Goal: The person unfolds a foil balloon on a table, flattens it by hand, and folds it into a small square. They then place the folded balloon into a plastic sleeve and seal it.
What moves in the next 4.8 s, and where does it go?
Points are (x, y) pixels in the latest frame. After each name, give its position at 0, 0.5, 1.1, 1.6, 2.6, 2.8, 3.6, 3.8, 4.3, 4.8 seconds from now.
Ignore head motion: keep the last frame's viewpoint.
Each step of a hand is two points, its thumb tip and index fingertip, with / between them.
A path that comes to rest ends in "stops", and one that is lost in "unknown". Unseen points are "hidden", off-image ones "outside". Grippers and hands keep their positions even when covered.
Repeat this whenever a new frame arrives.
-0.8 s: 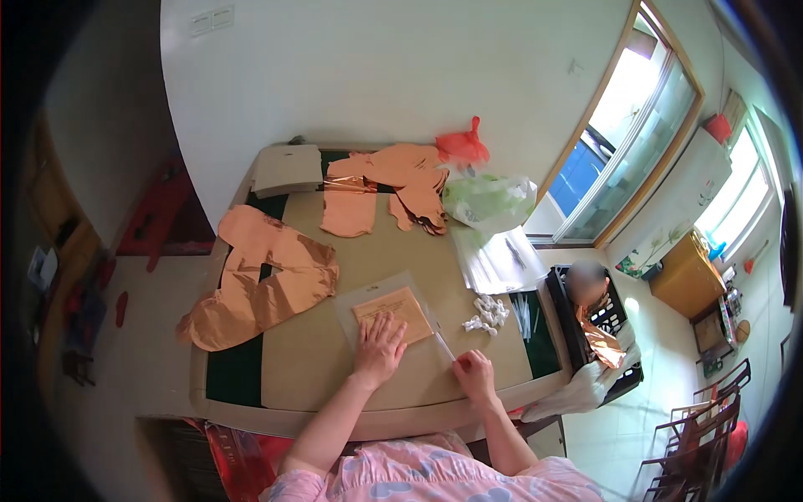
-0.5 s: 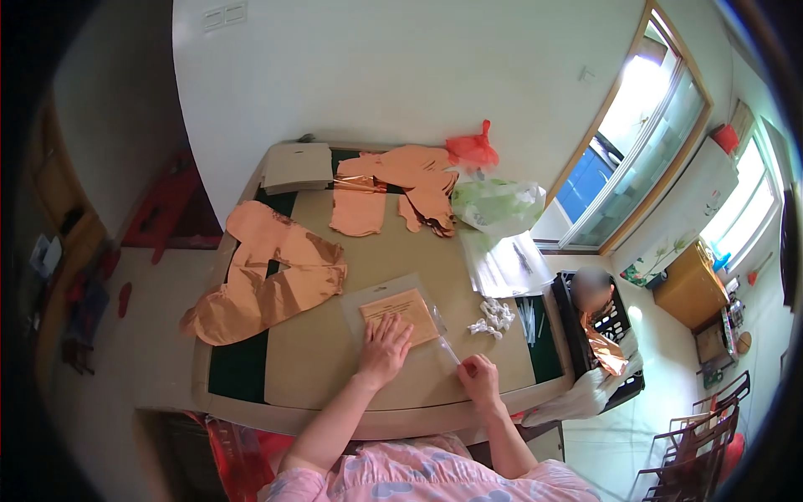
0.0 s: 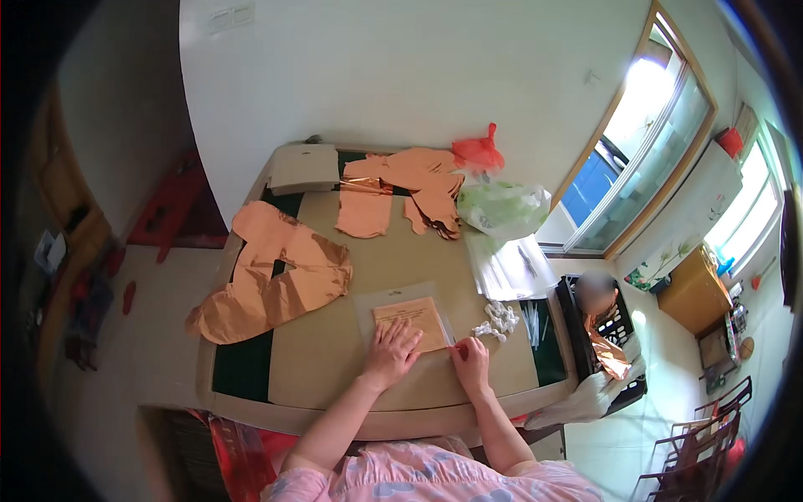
thin adhesive backing strip: hidden hidden hidden (439, 350) (368, 330) hidden hidden hidden hidden hidden
left hand: (418, 354)/(419, 332) (417, 353)/(418, 331) (417, 353)/(418, 331) (432, 355)/(434, 339) (346, 340)/(343, 340) (185, 294)/(188, 298) (187, 349)/(182, 337) (189, 358)/(182, 347) (377, 374)/(377, 348) (378, 371)/(375, 369)
right hand: (451, 348)/(459, 347) (452, 362)/(446, 351) (454, 356)/(451, 346) (452, 341)/(454, 345) (454, 341)/(454, 344) (453, 341)/(455, 344) (464, 364)/(452, 343) (463, 366)/(451, 345) (455, 366)/(452, 353) (449, 369)/(454, 365)

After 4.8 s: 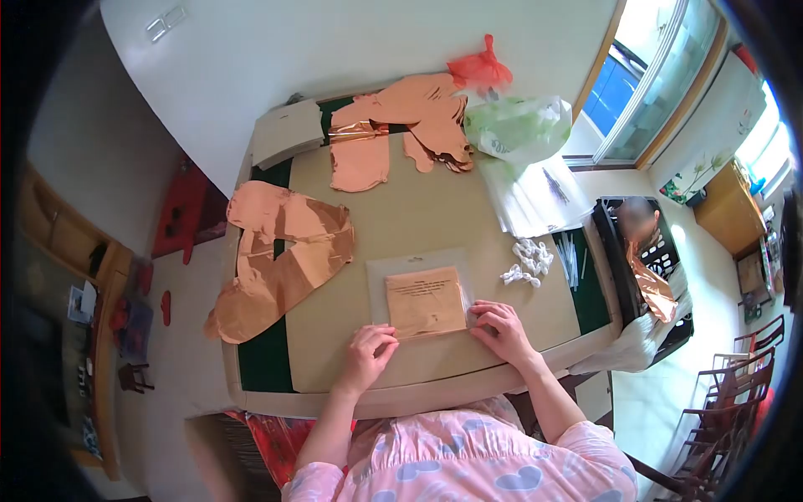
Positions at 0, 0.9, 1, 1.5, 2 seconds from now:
left hand: (396, 343)/(392, 343) (384, 331)/(383, 323) (380, 332)/(381, 323) (380, 331)/(385, 322) (406, 274)/(410, 264)
right hand: (476, 330)/(481, 326) (484, 313)/(481, 303) (486, 311)/(482, 299) (431, 341)/(427, 318) (469, 334)/(470, 309)

